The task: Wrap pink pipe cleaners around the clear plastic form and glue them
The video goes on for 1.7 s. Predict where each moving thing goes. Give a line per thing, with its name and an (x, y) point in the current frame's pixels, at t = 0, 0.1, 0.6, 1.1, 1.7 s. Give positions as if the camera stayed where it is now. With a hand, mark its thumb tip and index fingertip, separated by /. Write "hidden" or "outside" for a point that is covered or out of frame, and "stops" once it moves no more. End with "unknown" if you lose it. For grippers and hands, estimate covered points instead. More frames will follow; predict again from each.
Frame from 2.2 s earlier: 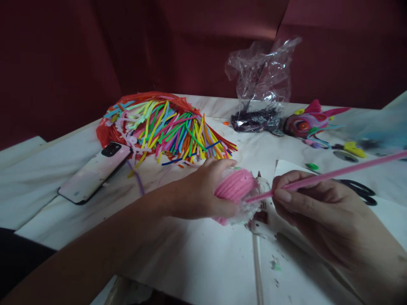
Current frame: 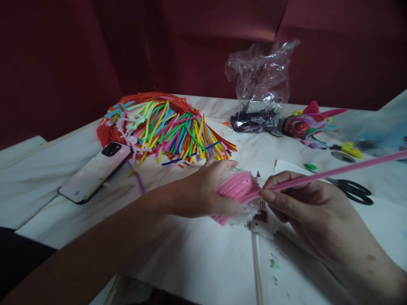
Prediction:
pink pipe cleaner: (328, 175) (327, 175) (327, 174) (328, 176) (343, 172)
right hand: (261, 192)/(261, 194) (262, 193)/(263, 195) (263, 193)/(261, 195) (270, 191)/(270, 193) (293, 170)/(292, 183)

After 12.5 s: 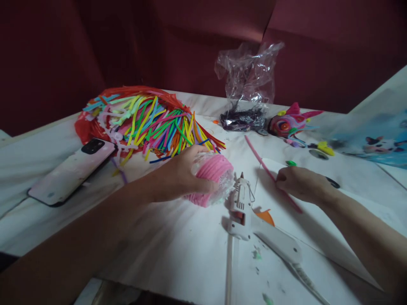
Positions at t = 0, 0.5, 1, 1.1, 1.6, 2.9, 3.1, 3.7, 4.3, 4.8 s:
clear plastic form wrapped in pink pipe cleaners: (213, 176) (217, 179) (223, 182) (224, 182) (225, 182) (225, 183) stops
pink pipe cleaner: (272, 176) (312, 154) (288, 162) (287, 165) (284, 167) (275, 170) (275, 171) (280, 170) (284, 165) (288, 178)
left hand: (223, 187)/(210, 152) (219, 193)/(211, 154) (225, 199)/(221, 159) (226, 198)/(221, 160) (227, 197)/(221, 162) (233, 203)/(222, 162) (231, 202)/(224, 162) (233, 203)/(226, 163) (231, 202)/(225, 163) (235, 202)/(226, 162)
right hand: (282, 182)/(285, 184) (297, 172)/(288, 163) (278, 163)/(267, 169) (281, 161)/(268, 173) (272, 162)/(263, 181) (258, 178)/(254, 182) (257, 176)/(253, 180) (258, 172)/(253, 185) (253, 180)/(250, 186) (252, 171)/(250, 187)

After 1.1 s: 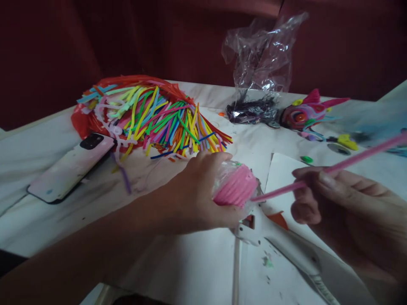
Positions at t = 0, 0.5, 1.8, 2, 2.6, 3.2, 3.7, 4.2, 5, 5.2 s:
clear plastic form wrapped in pink pipe cleaners: (235, 188) (236, 188) (237, 190) (237, 190) (240, 191) (241, 192) (241, 191) (242, 191) (242, 196) (243, 197)
pink pipe cleaner: (334, 169) (328, 172) (322, 179) (322, 180) (329, 177) (336, 171) (343, 190) (351, 193) (352, 197) (356, 203)
left hand: (238, 211)/(231, 158) (239, 210)/(230, 161) (249, 220)/(232, 161) (245, 218)/(235, 162) (248, 218)/(237, 163) (244, 217)/(236, 162) (251, 219)/(237, 162) (254, 221)/(240, 164) (238, 221)/(239, 165) (239, 223)/(240, 166)
right hand: (324, 162)/(297, 177) (309, 164)/(288, 187) (289, 187)/(280, 192) (286, 184)/(278, 189) (291, 179)/(274, 193) (278, 188)/(271, 195) (279, 177)/(270, 194) (265, 199)/(265, 201) (256, 194)/(264, 203) (262, 206)/(264, 210)

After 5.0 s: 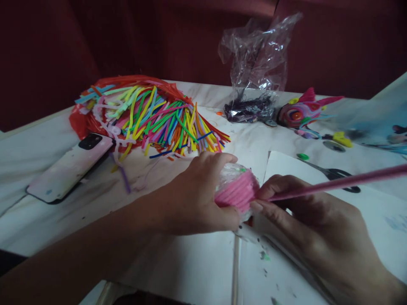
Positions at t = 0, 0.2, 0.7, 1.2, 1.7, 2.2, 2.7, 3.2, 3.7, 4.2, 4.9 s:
clear plastic form wrapped in pink pipe cleaners: (237, 190) (237, 190) (238, 190) (238, 189) (240, 189) (239, 189) (242, 190) (246, 189) (248, 189) (248, 188) (249, 186)
pink pipe cleaner: (331, 185) (332, 189) (339, 188) (337, 193) (343, 192) (347, 192) (354, 190) (378, 186) (389, 168) (383, 167) (381, 172)
left hand: (233, 213)/(234, 161) (233, 214)/(234, 161) (235, 213)/(237, 161) (236, 211)/(236, 160) (235, 210)/(238, 161) (235, 212)/(236, 160) (236, 211)/(239, 160) (246, 209)/(245, 161) (245, 212)/(244, 160) (245, 209)/(243, 160) (248, 210)/(244, 159)
right hand: (248, 186)/(257, 196) (253, 197)/(257, 202) (260, 202)/(258, 207) (264, 202)/(260, 207) (263, 201)/(260, 207) (265, 204)/(259, 209) (267, 204)/(262, 211) (274, 204)/(269, 211) (279, 194)/(282, 198) (274, 194)/(280, 202) (265, 200)/(258, 165)

